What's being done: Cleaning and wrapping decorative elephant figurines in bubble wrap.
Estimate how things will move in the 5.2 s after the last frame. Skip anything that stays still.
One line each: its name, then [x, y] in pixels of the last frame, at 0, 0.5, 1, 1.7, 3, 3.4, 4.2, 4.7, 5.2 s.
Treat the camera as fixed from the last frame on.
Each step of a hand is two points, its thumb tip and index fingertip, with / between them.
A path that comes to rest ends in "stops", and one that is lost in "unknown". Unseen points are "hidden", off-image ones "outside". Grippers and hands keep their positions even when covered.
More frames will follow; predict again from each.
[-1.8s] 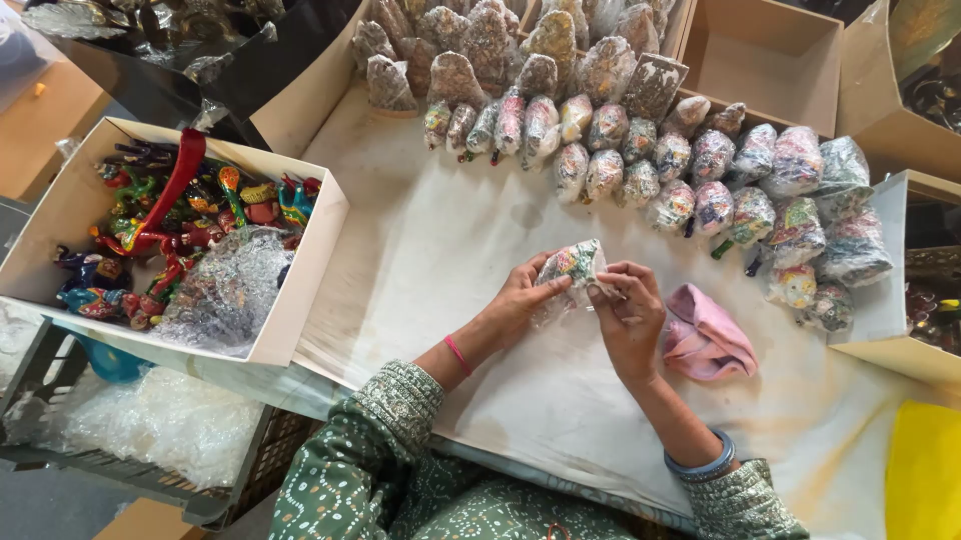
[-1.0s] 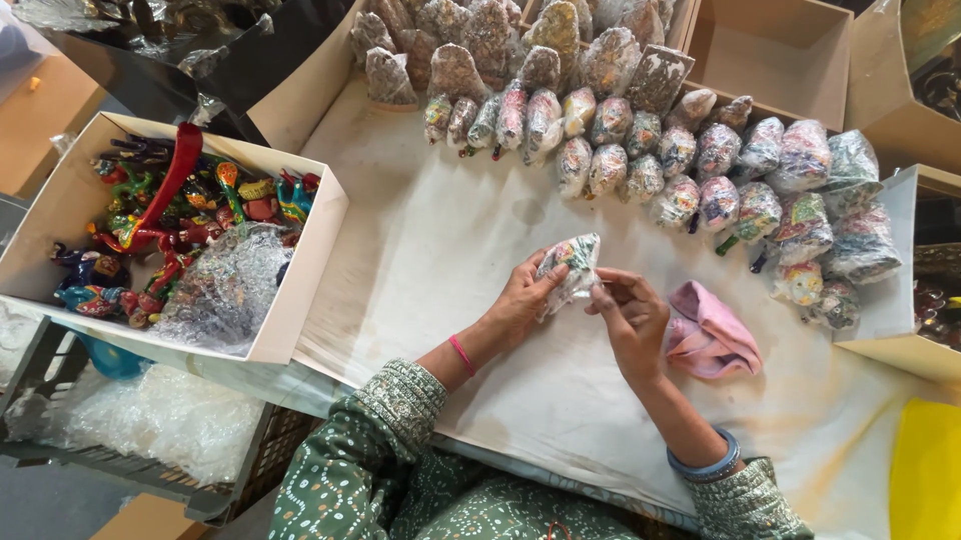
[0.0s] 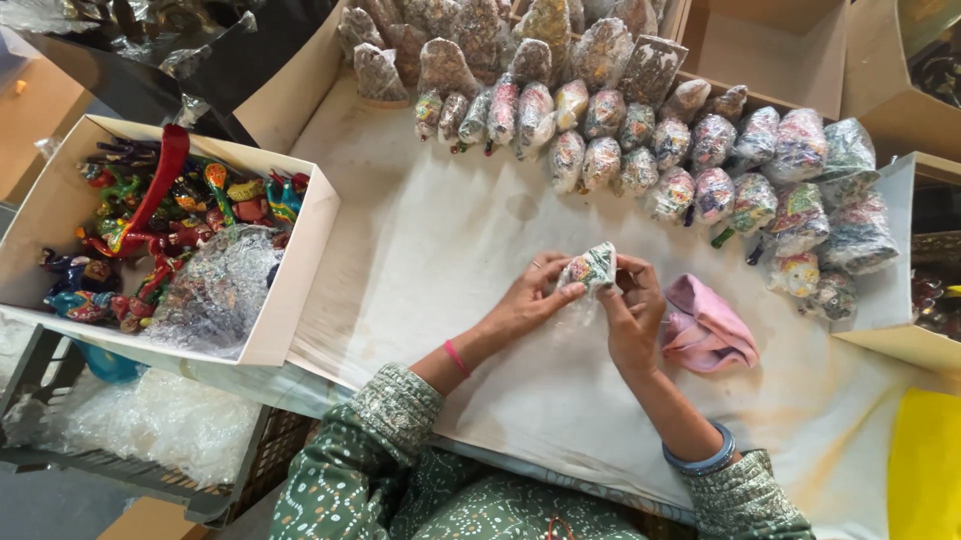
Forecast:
bubble-wrapped white painted figurine: [589, 270] [574, 271] [566, 271] [566, 270] [557, 263] [562, 264] [554, 257] [557, 262] [568, 261]
left hand: [580, 291]/[581, 264] [571, 293]/[574, 255] [561, 280]/[566, 248] [565, 281]/[565, 254] [553, 265]/[548, 244] [563, 273]/[557, 246] [553, 257]/[551, 240] [557, 265]/[557, 245] [574, 301]/[565, 239]
right hand: [601, 284]/[613, 258] [587, 295]/[592, 263] [586, 296]/[589, 283] [573, 293]/[581, 287] [567, 293]/[577, 283] [576, 284]/[586, 282] [569, 293]/[575, 276] [566, 291]/[570, 282] [579, 287]/[587, 280]

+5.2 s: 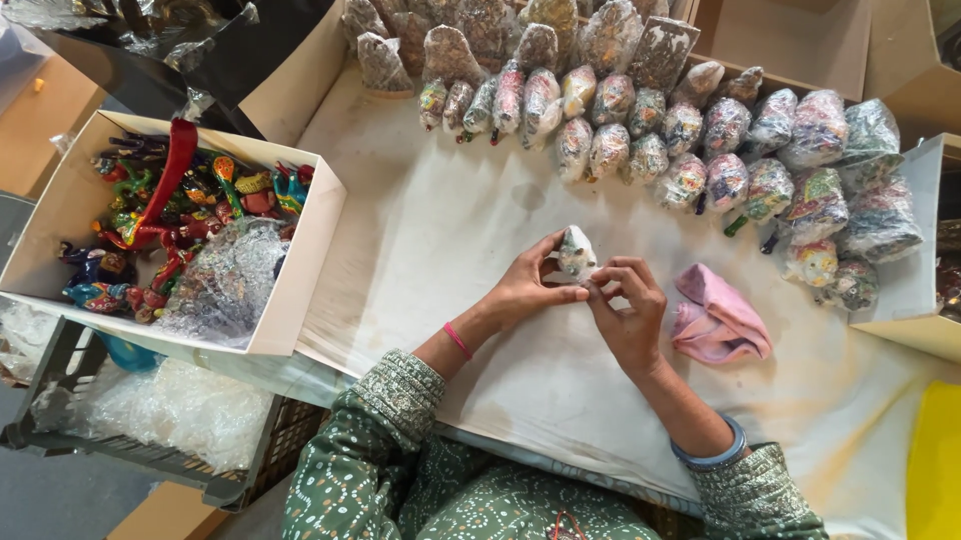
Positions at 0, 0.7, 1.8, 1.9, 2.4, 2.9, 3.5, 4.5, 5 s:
bubble-wrapped white painted figurine: [577, 253] [573, 264] [582, 262] [583, 265] [579, 264] [591, 277] [588, 251] [585, 261] [582, 270]
left hand: [583, 294]/[574, 231] [570, 288]/[574, 240] [576, 282]/[588, 245] [577, 286]/[590, 245] [579, 293]/[588, 237] [590, 306]/[600, 245] [577, 279]/[583, 232] [583, 282]/[587, 244] [582, 286]/[580, 259]
right hand: [588, 279]/[596, 272] [582, 288]/[594, 244] [587, 285]/[596, 239] [587, 288]/[598, 243] [589, 290]/[596, 238] [602, 300]/[607, 255] [586, 281]/[603, 243] [581, 280]/[604, 252] [579, 286]/[595, 257]

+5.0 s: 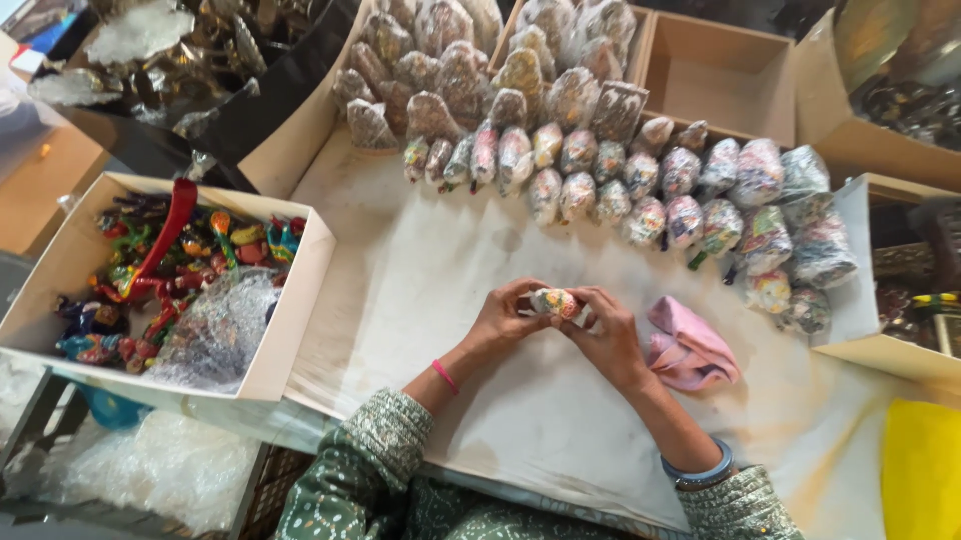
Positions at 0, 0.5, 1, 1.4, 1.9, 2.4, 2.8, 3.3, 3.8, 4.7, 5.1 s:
bubble-wrapped white painted figurine: [553, 303] [551, 291] [630, 240] [694, 50] [668, 45] [662, 54] stops
pink cloth: [689, 347] [689, 347] [689, 347] [689, 347] [689, 347] [689, 347] [689, 347] [672, 352] [714, 307] [705, 341] [705, 341]
left hand: [557, 320]/[554, 295] [561, 306]/[538, 283] [544, 290]/[540, 271] [534, 287]/[532, 277] [529, 336]/[530, 330] [527, 327]/[532, 322] [529, 321]/[529, 311] [526, 306]/[526, 300] [525, 302]/[525, 295] [570, 436]/[584, 403] [561, 424]/[571, 393]
right hand: [554, 320]/[567, 292] [558, 310]/[569, 281] [618, 259]/[643, 221] [688, 60]/[713, 36] [661, 50]/[673, 36] [662, 64]/[673, 46] [681, 42]/[691, 19] [650, 312]/[636, 281] [711, 325]/[720, 303] [611, 361]/[613, 354] [689, 408]/[689, 399]

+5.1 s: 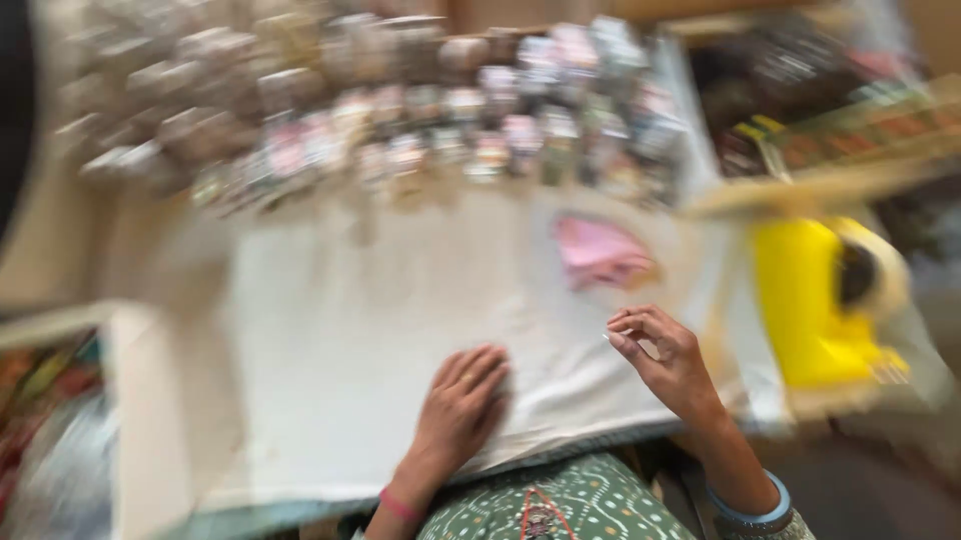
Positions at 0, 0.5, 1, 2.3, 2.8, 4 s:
pink cloth: [602, 252] [602, 252] [602, 252] [532, 354] [463, 275] [479, 215]
left hand: [501, 397]/[502, 363] [526, 400]/[537, 365] [525, 401]/[535, 368] [319, 449]/[301, 403] [80, 461]/[22, 433] [18, 423]/outside
right hand: [615, 341]/[613, 332] [925, 482]/[920, 483] [915, 447]/[912, 450] [561, 349]/[537, 324] [485, 297]/[465, 274] [474, 261]/[461, 226]

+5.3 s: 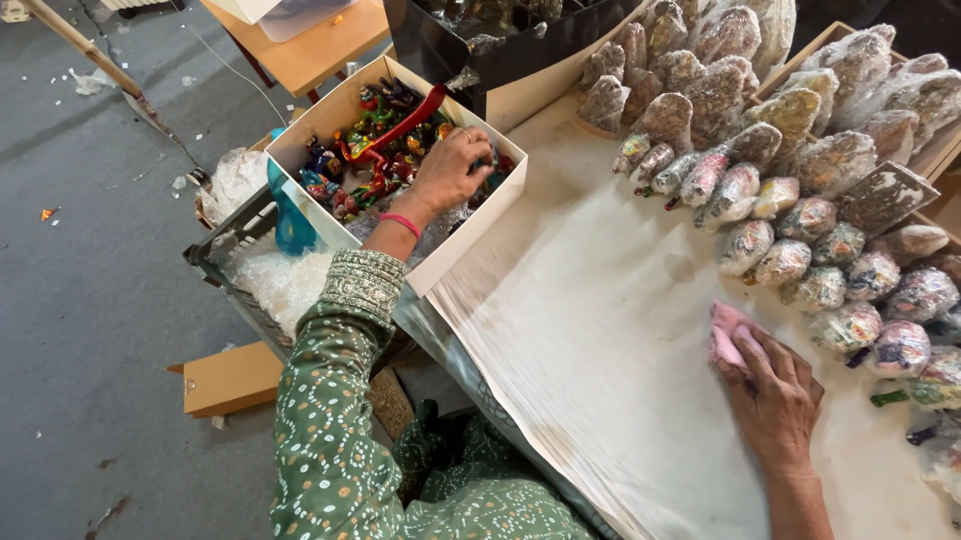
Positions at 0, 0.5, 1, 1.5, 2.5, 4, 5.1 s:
pink cloth: [731, 336] [731, 337] [741, 339] [766, 364] [776, 335] [787, 370] [771, 339]
teal painted elephant figurine: [488, 172] [462, 139] [668, 283] [734, 351] [725, 344] [750, 344] [729, 341]
left hand: [492, 171]/[485, 161] [442, 119]/[450, 127] [645, 266]/[658, 268] [729, 361]/[746, 360] [739, 352]/[757, 344] [748, 349]/[762, 349] [737, 353]/[763, 323]
right hand: [725, 368]/[739, 334] [723, 366]/[739, 336] [745, 363]/[756, 349] [769, 373]/[782, 367] [760, 368]/[780, 336] [787, 367]/[781, 363] [748, 367]/[783, 333]

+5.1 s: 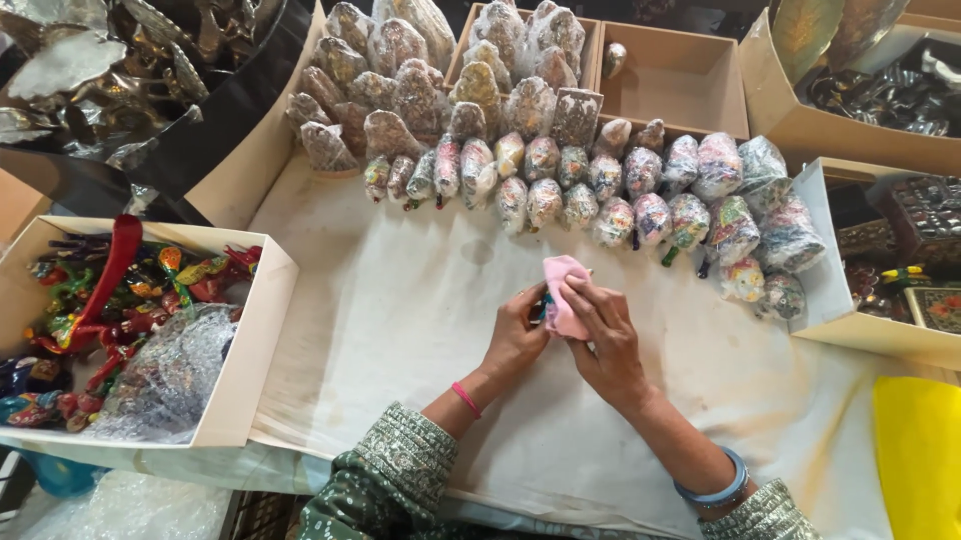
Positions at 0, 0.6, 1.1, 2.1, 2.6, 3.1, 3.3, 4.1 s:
pink cloth: [566, 294] [612, 299] [570, 324] [598, 298] [575, 317] [578, 312] [586, 315] [589, 314]
teal painted elephant figurine: [547, 307] [569, 304] [549, 288] [556, 312] [550, 303] stops
left hand: [558, 314]/[559, 277] [568, 323]/[574, 296] [541, 288]/[553, 277] [541, 285]/[550, 326] [526, 289]/[550, 326] [558, 307]/[567, 291] [551, 300]/[562, 289] [564, 315]/[565, 285]
right hand: [567, 325]/[569, 286] [614, 307]/[616, 282] [566, 333]/[578, 303] [603, 303]/[599, 291] [560, 330]/[571, 290] [568, 324]/[581, 286] [574, 323]/[580, 288] [584, 317]/[590, 301]

